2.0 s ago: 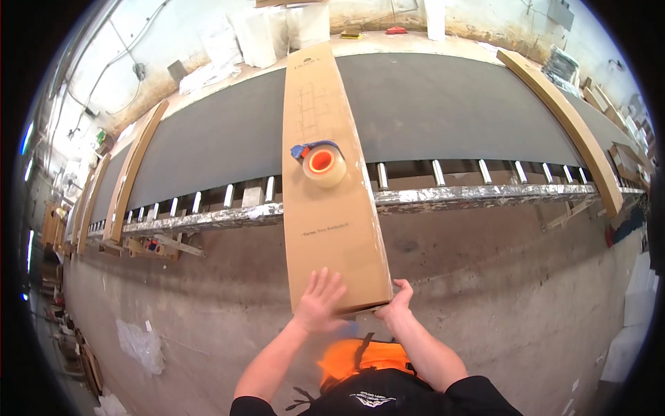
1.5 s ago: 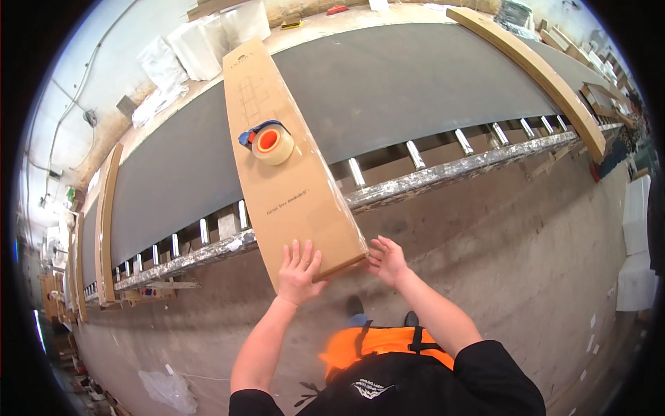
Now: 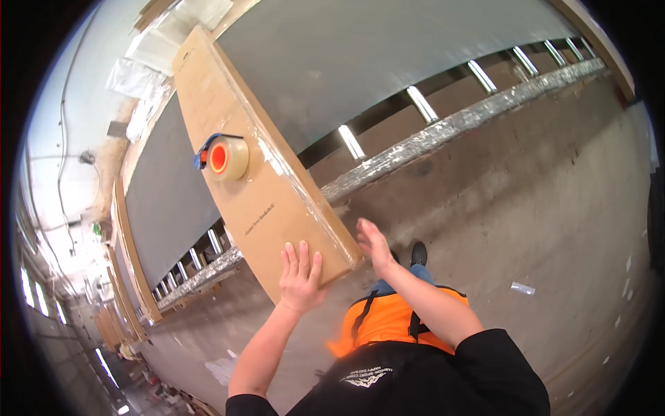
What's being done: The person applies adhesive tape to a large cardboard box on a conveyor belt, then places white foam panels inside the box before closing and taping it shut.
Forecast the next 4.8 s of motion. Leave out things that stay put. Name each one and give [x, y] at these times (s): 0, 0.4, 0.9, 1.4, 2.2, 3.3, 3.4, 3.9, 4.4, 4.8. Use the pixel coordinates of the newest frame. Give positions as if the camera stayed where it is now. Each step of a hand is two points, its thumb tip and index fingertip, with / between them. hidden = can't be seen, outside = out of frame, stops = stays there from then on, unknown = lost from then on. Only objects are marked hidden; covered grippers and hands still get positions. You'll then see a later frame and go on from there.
long closed cardboard box: [237, 161] [203, 163] [201, 150] [190, 182] [211, 180] [193, 196] [191, 197] [193, 201] [197, 196] [194, 204]
blue and orange tape dispenser: [223, 157] [223, 157] [225, 186] [263, 256] [258, 302] [249, 342] [218, 321] [284, 335] [321, 318] [298, 352]
left hand: [328, 283]/[318, 252] [325, 287]/[318, 256] [333, 283]/[322, 246] [334, 267]/[317, 245] [311, 286]/[281, 251] [281, 293]/[251, 270] [281, 295]/[249, 271] [275, 295]/[260, 279] [270, 300]/[251, 277] [258, 305]/[242, 283]
right hand: [366, 221]/[358, 221] [315, 208]/[310, 198] [245, 160]/[238, 149] [327, 262]/[333, 214] [297, 284]/[294, 257] [270, 327]/[272, 313] [244, 309]/[247, 297] [278, 319]/[281, 308] [349, 304]/[343, 269] [318, 340]/[306, 315]

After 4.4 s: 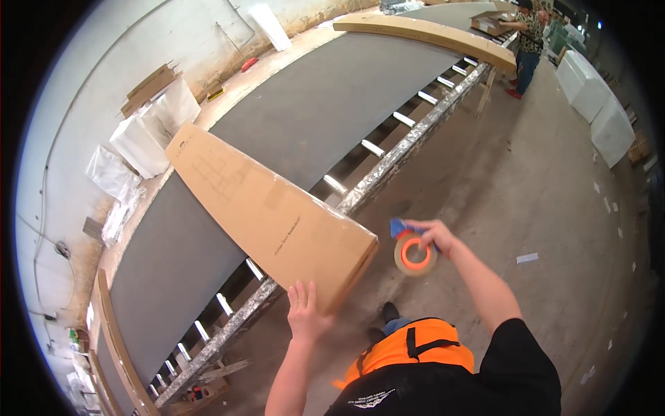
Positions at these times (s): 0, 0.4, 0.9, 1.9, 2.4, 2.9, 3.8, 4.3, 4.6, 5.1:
long closed cardboard box: [251, 203] [246, 212] [261, 204] [242, 240] [244, 250] [238, 261] [235, 253] [237, 264] [226, 260] [216, 268]
blue and orange tape dispenser: [412, 249] [403, 308] [350, 320] [290, 375] [276, 356] [302, 365] [379, 375] [349, 329] [330, 324] [323, 365]
left hand: [332, 315]/[312, 283] [322, 322]/[302, 293] [366, 270]/[374, 264] [333, 309]/[336, 301] [301, 326]/[322, 320] [296, 346]/[315, 313] [339, 284]/[336, 270] [321, 332]/[304, 289] [322, 339]/[302, 297] [311, 334]/[309, 327]
right hand: [421, 248]/[403, 227] [409, 305]/[387, 290] [353, 328]/[348, 309] [293, 375]/[306, 354] [279, 354]/[283, 336] [307, 365]/[313, 340] [368, 381]/[382, 366] [351, 334]/[345, 307] [337, 319]/[314, 308] [313, 379]/[311, 371]

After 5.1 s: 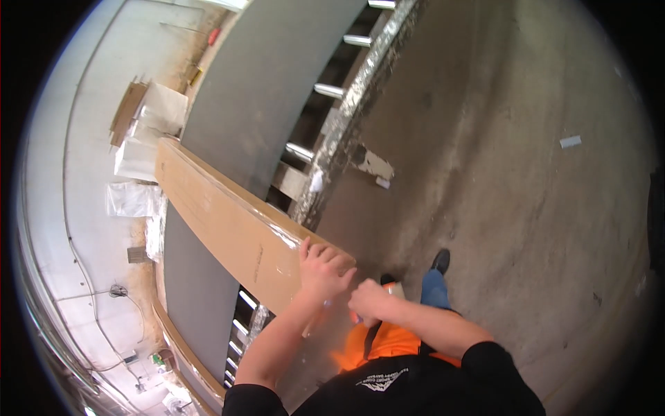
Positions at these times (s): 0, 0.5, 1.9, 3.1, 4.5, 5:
long closed cardboard box: [226, 229] [209, 248] hidden hidden hidden hidden
blue and orange tape dispenser: [376, 303] [499, 306] hidden [590, 49] hidden hidden
left hand: [354, 269]/[348, 261] [347, 269]/[339, 267] [517, 20]/[496, 27] outside unknown
right hand: [368, 322]/[365, 311] [497, 307]/[505, 294] [578, 193]/[578, 201] [588, 47]/[591, 52] unknown

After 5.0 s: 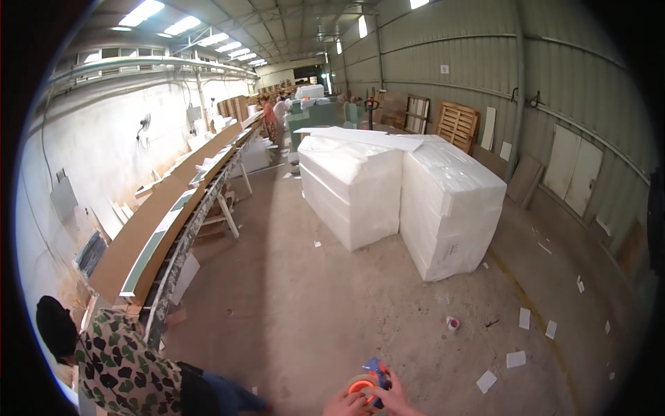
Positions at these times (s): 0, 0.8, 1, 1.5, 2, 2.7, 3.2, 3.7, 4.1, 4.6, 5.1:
blue and orange tape dispenser: [367, 388] [368, 249] [356, 226] [342, 173] [352, 150] [355, 145] stops
white foam panel: [382, 140] [382, 140] [382, 140] [382, 140] [382, 140] [371, 146] [362, 126] [322, 110] [279, 157] [217, 200] [195, 216]
white foam panel: hidden hidden hidden hidden hidden [377, 163] [366, 136] [319, 115] [272, 178] [273, 137] [270, 151]
left hand: [369, 412]/[369, 399] [366, 265]/[371, 250] [356, 243]/[357, 234] [344, 185]/[343, 178] [355, 158]/[355, 152] [393, 151]/[394, 161] [393, 140]/[393, 146] [358, 132]/[355, 134] [316, 155]/[310, 158] [254, 185]/[247, 187] [198, 197]/[198, 205]
right hand: [365, 389]/[377, 372] [371, 251]/[379, 252] [359, 224]/[362, 224] [385, 189]/[386, 190] [408, 162]/[410, 161] [396, 148]/[401, 144] [406, 140]/[404, 137] [375, 127]/[369, 125] [329, 143]/[322, 140] [302, 130]/[301, 125] [266, 132]/[269, 131]

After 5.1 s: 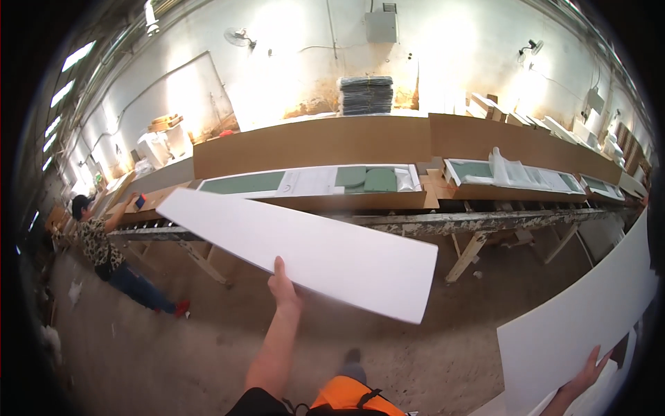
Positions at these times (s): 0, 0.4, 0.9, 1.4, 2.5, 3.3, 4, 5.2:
white foam panel: [301, 250] [312, 189] [312, 201] [255, 196] stops
white foam panel: [587, 317] [549, 219] [523, 166] [530, 168] [473, 182] stops
white foam panel: hidden hidden hidden hidden hidden hidden [650, 246] [582, 183]
left hand: [275, 257]/[287, 258] [301, 191]/[307, 195] [310, 204]/[304, 207] [314, 210]/[308, 216] [420, 206]/[414, 200] [506, 251]/[500, 248] [540, 256]/[536, 253] [575, 334]/[572, 342]
right hand: [600, 347]/[607, 345] [562, 260]/[569, 258] [526, 193]/[533, 194] [496, 185]/[507, 195] [564, 349]/[560, 349] [615, 370]/[605, 373] [640, 243]/[641, 248] [576, 192]/[580, 200]

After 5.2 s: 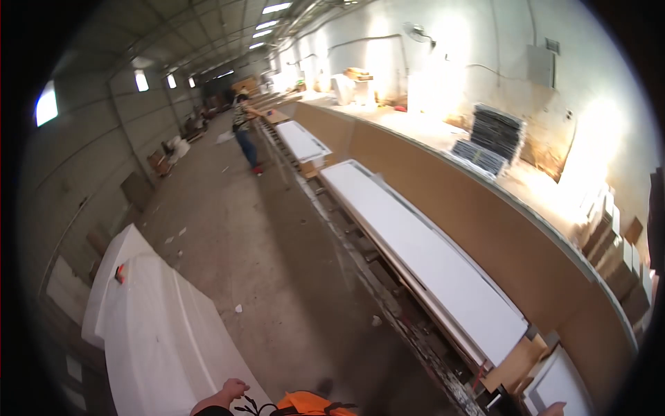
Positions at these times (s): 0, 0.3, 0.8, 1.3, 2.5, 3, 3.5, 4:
blue and orange tape dispenser: [122, 274] [122, 274] [122, 274] [122, 274] hidden [222, 182] [242, 168] [277, 187]
white foam panel: [559, 390] hidden hidden hidden hidden outside stops
left hand: [249, 388]/[245, 388] [255, 375]/[255, 375] [225, 338]/[225, 336] [165, 304]/[157, 306] [173, 238]/[167, 238] [222, 197]/[224, 193] [242, 182]/[243, 181] [274, 161]/[277, 156]
right hand: [566, 404]/outside [478, 359]/[494, 363] [332, 273]/[335, 270] [253, 240]/[254, 238] [229, 208]/[230, 209] [225, 187]/[234, 190] [249, 184]/[257, 188] [278, 193]/[285, 195]

